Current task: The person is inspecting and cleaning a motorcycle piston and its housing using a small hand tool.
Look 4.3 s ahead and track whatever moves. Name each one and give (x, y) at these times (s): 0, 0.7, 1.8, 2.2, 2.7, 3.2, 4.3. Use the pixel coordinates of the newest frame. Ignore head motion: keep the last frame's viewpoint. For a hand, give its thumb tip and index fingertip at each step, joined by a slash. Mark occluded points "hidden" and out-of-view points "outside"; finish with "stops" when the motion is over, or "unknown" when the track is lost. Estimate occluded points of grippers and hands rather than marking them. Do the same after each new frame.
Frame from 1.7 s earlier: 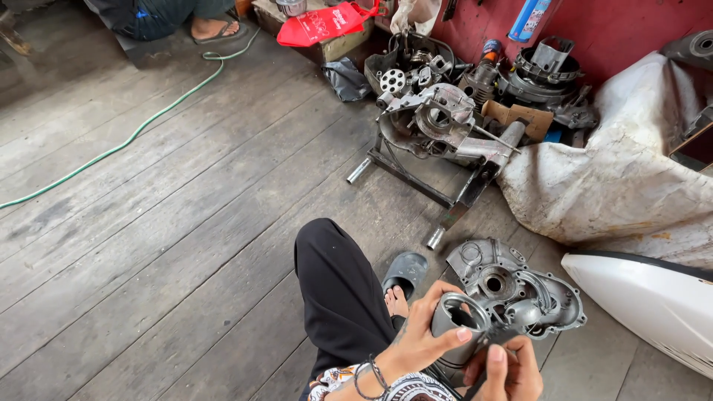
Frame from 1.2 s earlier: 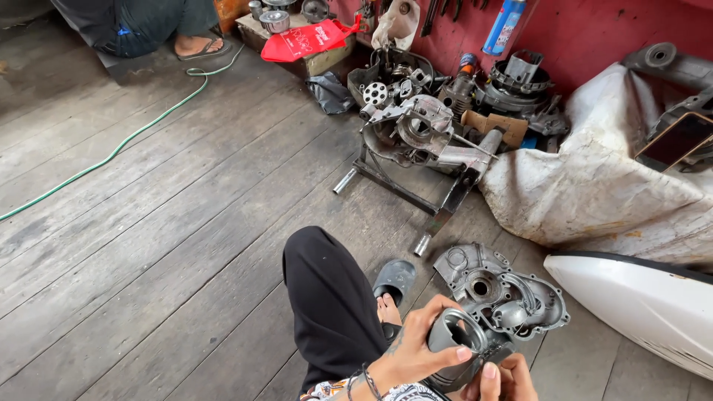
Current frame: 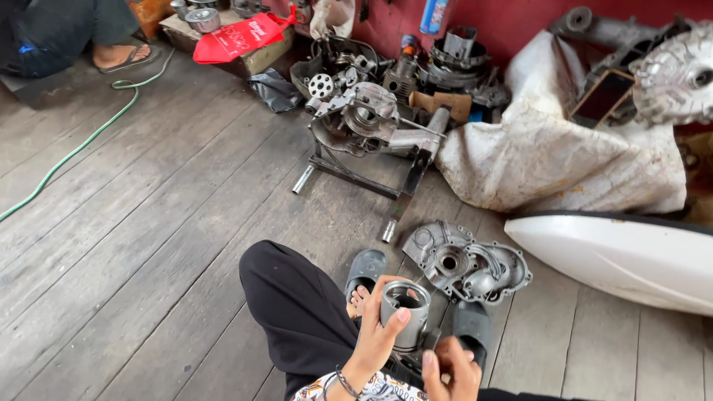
silver metal piston: (404, 312) (401, 310) (402, 320) (398, 326) (410, 328) (420, 322) (433, 300)
long dark grey hand tool: (432, 349) (429, 350) (416, 364) (411, 365) (436, 375) (441, 356) (450, 347)
left hand: (410, 313)/(415, 295) (400, 304)/(412, 277) (395, 315)/(416, 292) (397, 320)/(411, 294) (412, 330)/(421, 302) (417, 318)/(430, 287) (439, 308)/(446, 274)
right hand: (433, 355)/(435, 355) (428, 355)/(432, 360) (420, 375)/(427, 377) (414, 371)/(423, 378) (430, 365)/(437, 376) (436, 358)/(441, 365) (448, 356)/(451, 362)

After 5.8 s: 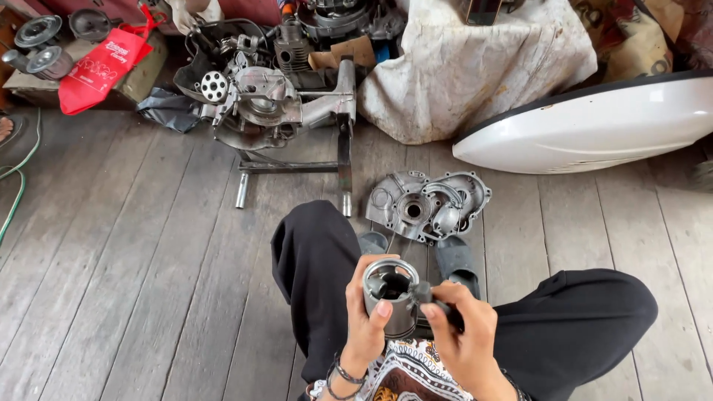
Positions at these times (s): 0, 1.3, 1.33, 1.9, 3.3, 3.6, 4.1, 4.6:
silver metal piston: (391, 294) (402, 322) (402, 321) (397, 286) (399, 235) (419, 230) (423, 171) (418, 155)
long dark grey hand tool: (437, 305) (475, 319) (468, 321) (448, 287) (467, 226) (489, 224) (470, 179) (473, 150)
left hand: (390, 300)/(394, 260) (390, 341)/(417, 290) (391, 341)/(415, 289) (394, 300)/(406, 257) (406, 252)/(416, 211) (430, 248)/(433, 208) (427, 175)/(431, 155) (424, 154)/(424, 137)
right hand: (422, 312)/(429, 303) (470, 327)/(468, 317) (466, 326)/(463, 314) (454, 297)/(438, 287) (435, 262)/(449, 241) (456, 258)/(467, 239) (444, 215)/(456, 192) (442, 183)/(458, 163)

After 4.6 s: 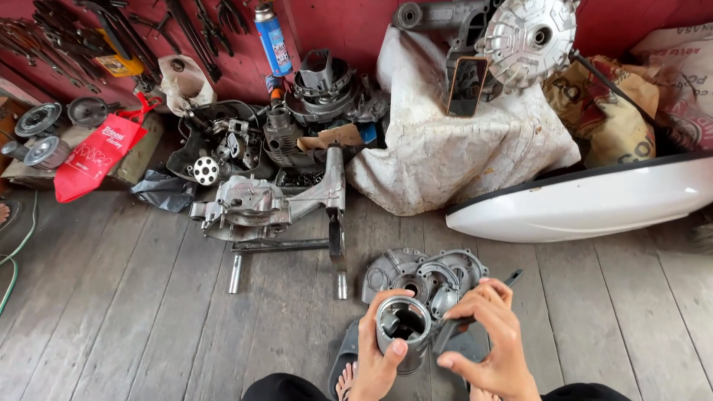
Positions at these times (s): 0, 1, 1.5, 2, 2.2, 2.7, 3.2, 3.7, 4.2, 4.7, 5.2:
silver metal piston: (403, 329) outside outside outside outside outside outside outside outside outside outside
long dark grey hand tool: (461, 319) outside outside outside outside outside outside outside outside outside outside
left hand: (409, 340)/(409, 294) outside outside outside outside outside outside outside outside outside outside
right hand: (431, 364)/(446, 328) outside outside outside outside outside outside outside outside outside outside

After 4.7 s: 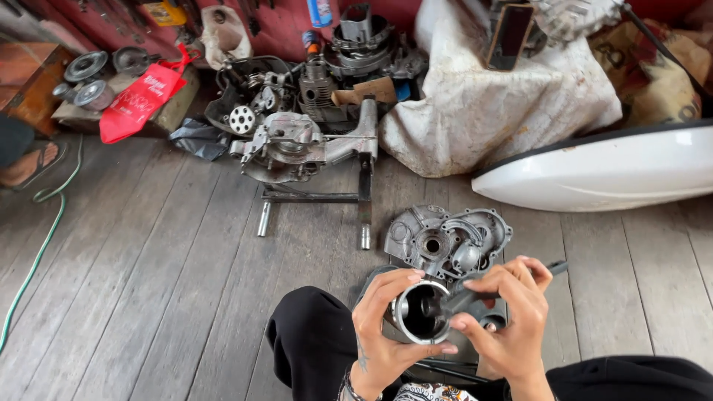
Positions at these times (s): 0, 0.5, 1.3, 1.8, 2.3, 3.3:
silver metal piston: (420, 312) (407, 314) (431, 332) (427, 332) (415, 332) (433, 326)
long dark grey hand tool: (485, 290) (483, 288) (495, 298) (499, 302) (479, 315) (505, 329)
left hand: (460, 348)/(417, 280) (440, 341)/(405, 285) (470, 369)/(432, 297) (468, 367)/(429, 297) (457, 369)/(416, 302) (450, 361)/(440, 291)
right hand: (446, 320)/(466, 297) (453, 315)/(467, 291) (448, 333)/(477, 306) (447, 336)/(476, 308) (446, 348)/(467, 317) (470, 378)/(494, 336)

